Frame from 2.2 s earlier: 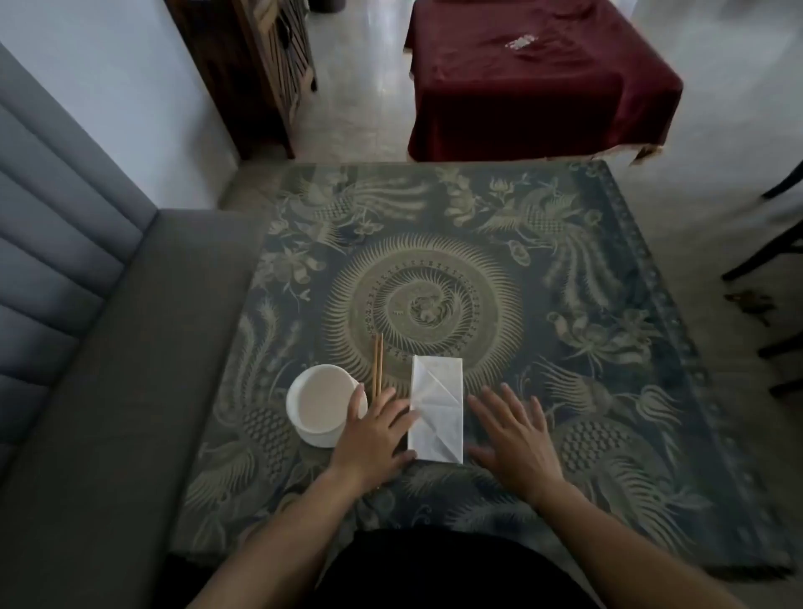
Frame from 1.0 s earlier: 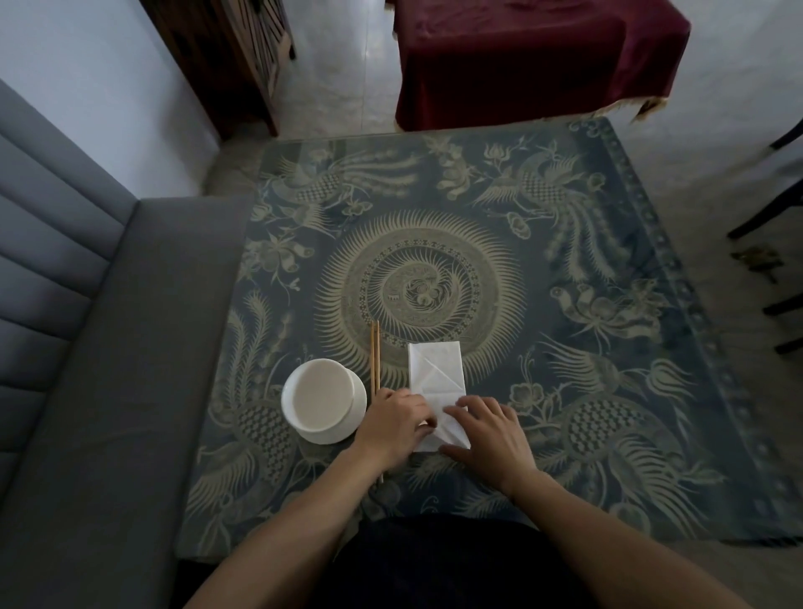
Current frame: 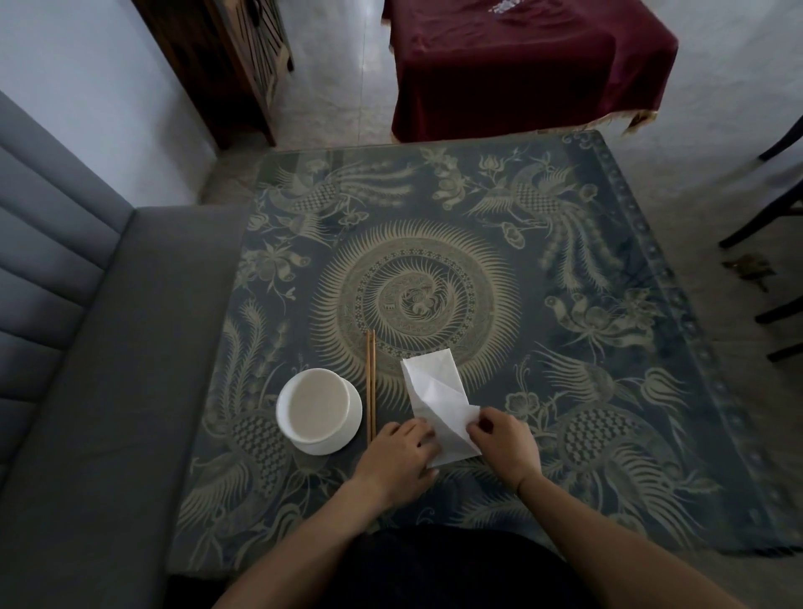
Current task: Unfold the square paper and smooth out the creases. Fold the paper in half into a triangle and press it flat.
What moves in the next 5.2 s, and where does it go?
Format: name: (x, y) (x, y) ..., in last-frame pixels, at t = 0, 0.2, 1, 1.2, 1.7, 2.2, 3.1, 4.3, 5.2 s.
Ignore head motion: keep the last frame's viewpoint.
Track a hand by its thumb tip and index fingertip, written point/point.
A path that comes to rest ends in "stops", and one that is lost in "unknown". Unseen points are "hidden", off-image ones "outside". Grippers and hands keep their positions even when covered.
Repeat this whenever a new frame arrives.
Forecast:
white square paper napkin: (440, 406) (448, 407) (465, 408) (462, 410) (461, 408) (460, 409) stops
left hand: (436, 466)/(437, 441) (434, 464)/(436, 440) (425, 460)/(425, 446) (421, 461)/(420, 445) (451, 414)/(447, 389) (459, 407)/(450, 375) (458, 390)/(439, 356) (437, 453)/(414, 413) (445, 358)/(444, 339)
right hand: (473, 426)/(483, 439) (490, 421)/(498, 435) (514, 455)/(522, 466) (514, 457)/(522, 470) (474, 410)/(480, 376) (465, 403)/(471, 371) (467, 390)/(477, 355) (510, 447)/(528, 411) (492, 419)/(511, 381)

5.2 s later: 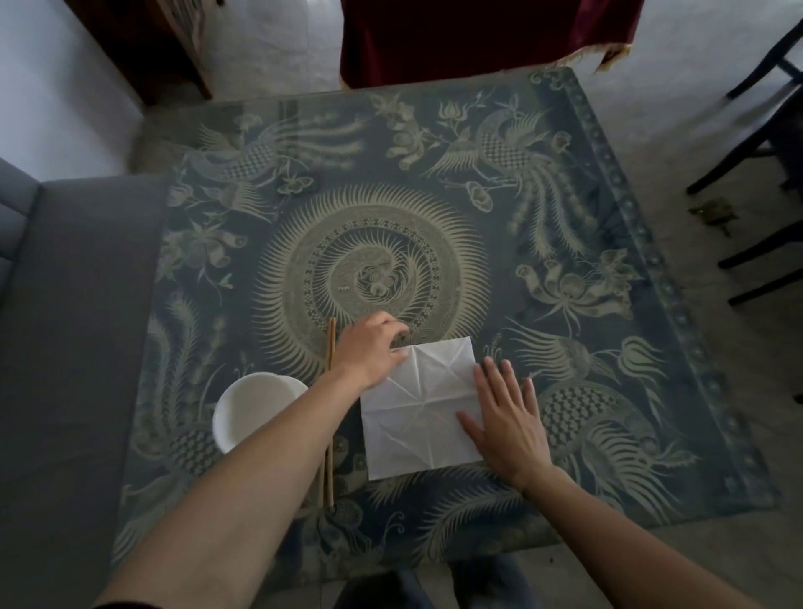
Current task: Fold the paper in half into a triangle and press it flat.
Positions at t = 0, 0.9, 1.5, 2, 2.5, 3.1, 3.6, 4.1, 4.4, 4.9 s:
white square paper napkin: (422, 404) (427, 411) (438, 408) (439, 412) (430, 417) (431, 417) (439, 424) stops
left hand: (408, 347)/(406, 324) (464, 340)/(462, 338) (456, 338)/(464, 336) (423, 391)/(430, 390) (411, 439)/(418, 437) (407, 461)/(414, 460) (417, 471)/(417, 465) (431, 466)/(427, 461) (427, 491)/(428, 473) (409, 420)/(406, 393)
right hand: (462, 410)/(482, 366) (445, 453)/(433, 413) (437, 465)/(428, 422) (434, 463)/(436, 420) (437, 477)/(433, 444) (449, 480)/(452, 442) (462, 479)/(470, 449) (479, 462)/(474, 428) (486, 466)/(477, 422) (519, 433)/(514, 403)

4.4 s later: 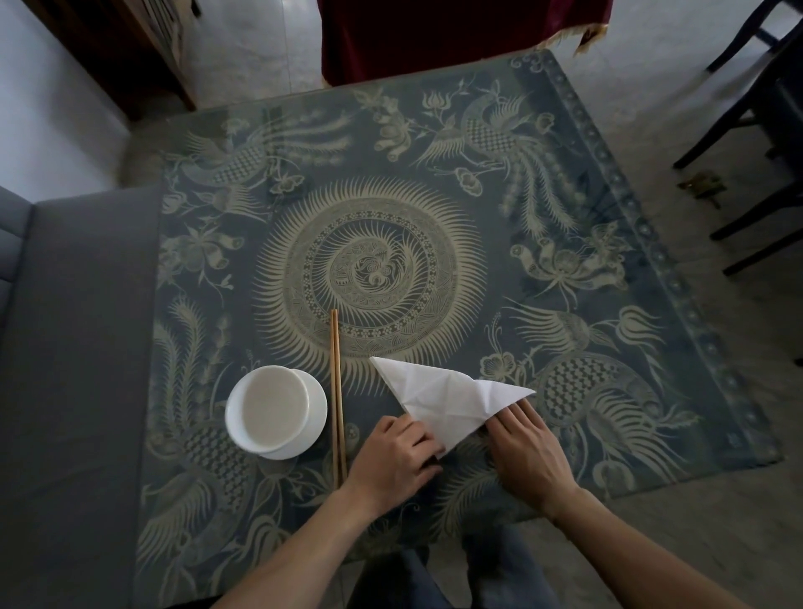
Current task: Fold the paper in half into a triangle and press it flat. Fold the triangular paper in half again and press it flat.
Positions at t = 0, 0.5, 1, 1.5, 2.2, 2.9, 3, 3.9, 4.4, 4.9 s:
left hand: (439, 468)/(439, 451) (416, 401)/(411, 376) (412, 411)/(398, 369) (440, 410)/(424, 365) (421, 404)/(396, 363) (458, 429)/(442, 383) (455, 430)/(439, 383) (434, 469)/(421, 424) (419, 391)/(402, 355) (409, 391)/(401, 374)
right hand: (495, 440)/(482, 398) (524, 405)/(517, 377) (496, 411)/(514, 370) (466, 411)/(478, 367) (459, 409)/(494, 364) (456, 435)/(461, 388) (459, 433)/(469, 387) (476, 458)/(478, 415) (466, 435)/(465, 394) (466, 438)/(462, 392)

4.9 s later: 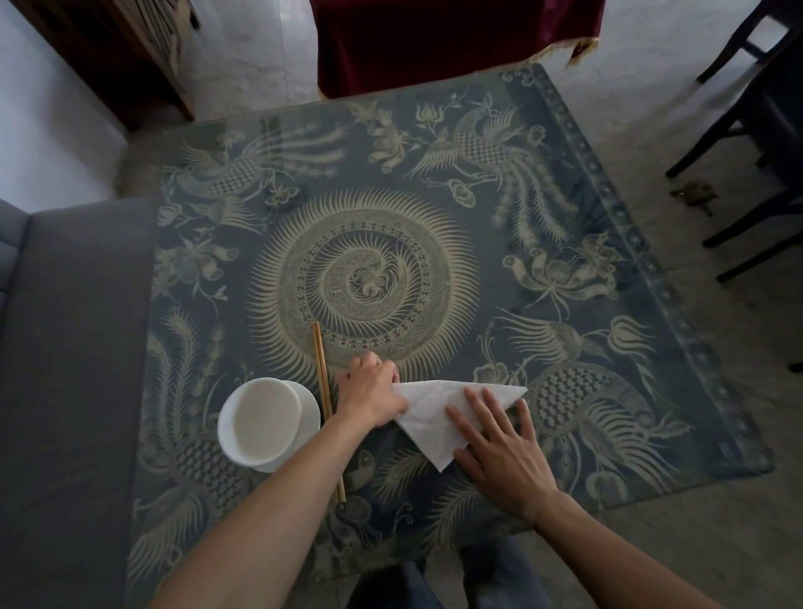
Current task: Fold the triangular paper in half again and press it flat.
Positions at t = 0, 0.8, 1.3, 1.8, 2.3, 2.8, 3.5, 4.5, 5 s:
white square paper napkin: (443, 414) (427, 407) (424, 396) (444, 407) (436, 399) (432, 401) (446, 412) (434, 411) (434, 409)
left hand: (402, 402)/(394, 385) (409, 359)/(405, 328) (428, 352)/(429, 342) (448, 379)/(452, 367) (465, 405)/(470, 397) (475, 416)/(477, 406) (439, 456)/(441, 421) (441, 430)/(427, 384) (412, 442)/(384, 405)
right hand: (459, 450)/(455, 403) (432, 450)/(438, 409) (440, 438)/(441, 407) (467, 467)/(457, 428) (491, 479)/(478, 441) (505, 490)/(487, 447) (519, 468)/(502, 440) (435, 434)/(442, 382) (437, 430)/(451, 382)

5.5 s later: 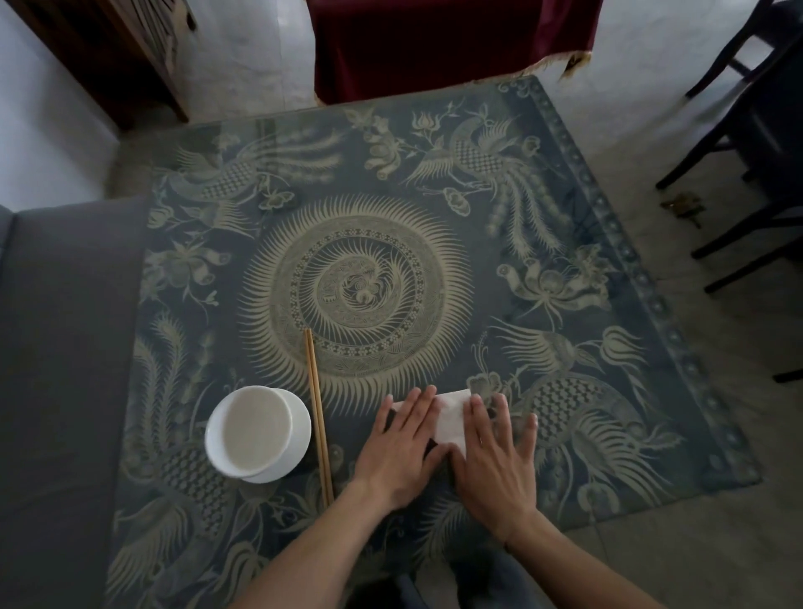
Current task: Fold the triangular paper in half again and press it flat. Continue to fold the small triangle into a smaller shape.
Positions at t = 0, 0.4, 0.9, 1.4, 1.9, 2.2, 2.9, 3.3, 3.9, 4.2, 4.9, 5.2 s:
white square paper napkin: (448, 418) (447, 420) (441, 419) (440, 426) (443, 428) (438, 432) (438, 432) (439, 431) (427, 427) stops
left hand: (446, 440)/(435, 395) (457, 436)/(446, 390) (406, 422)/(393, 384) (436, 437)/(430, 397) (447, 438)/(446, 400) (443, 428)/(440, 389) (434, 426)/(427, 386) (430, 429)/(423, 387) (418, 469)/(401, 422) (411, 465)/(385, 422) (399, 432)/(382, 409) (404, 430)/(394, 426)
right hand: (455, 445)/(474, 406) (447, 445)/(461, 396) (448, 438)/(461, 392) (443, 439)/(449, 393) (464, 449)/(471, 405) (458, 434)/(463, 397) (474, 478)/(475, 437) (494, 485)/(491, 447) (441, 473)/(451, 423) (459, 471)/(476, 425) (457, 482)/(458, 433) (453, 482)/(456, 436)

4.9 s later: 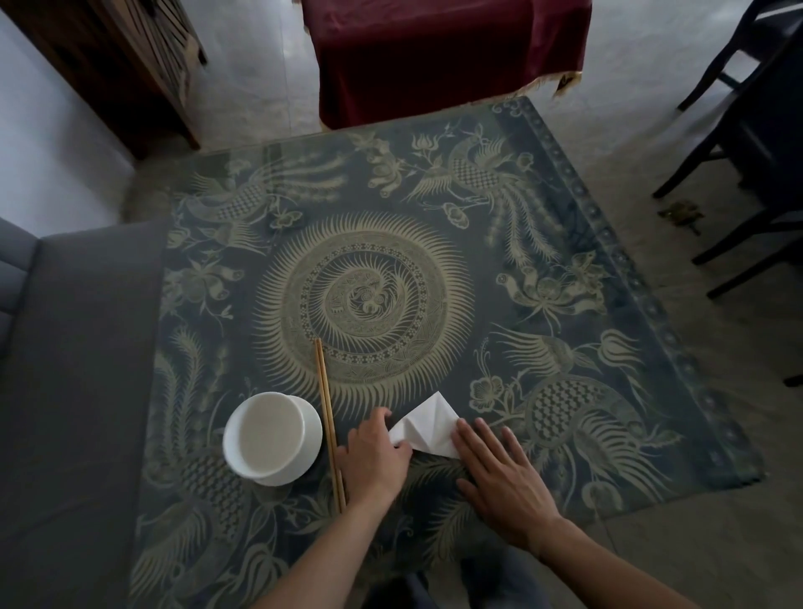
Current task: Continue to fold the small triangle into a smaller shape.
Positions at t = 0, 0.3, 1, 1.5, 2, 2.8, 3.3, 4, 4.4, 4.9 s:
white square paper napkin: (432, 428) (432, 428) (443, 439) (447, 440) (448, 439) (450, 441) (445, 442) stops
left hand: (407, 435)/(389, 413) (411, 432)/(401, 429) (436, 446)/(438, 430) (439, 476)/(446, 455) (433, 469)/(442, 448) (434, 446)/(447, 433) (422, 476)/(427, 441) (424, 499)/(407, 450) (461, 507)/(442, 458) (430, 516)/(413, 471)
right hand: (463, 481)/(463, 435) (459, 481)/(461, 437) (465, 490)/(464, 454) (489, 501)/(479, 476) (473, 490)/(463, 447) (478, 477)/(465, 435) (453, 497)/(467, 450) (446, 488)/(460, 432) (468, 512)/(465, 459) (484, 506)/(490, 461)

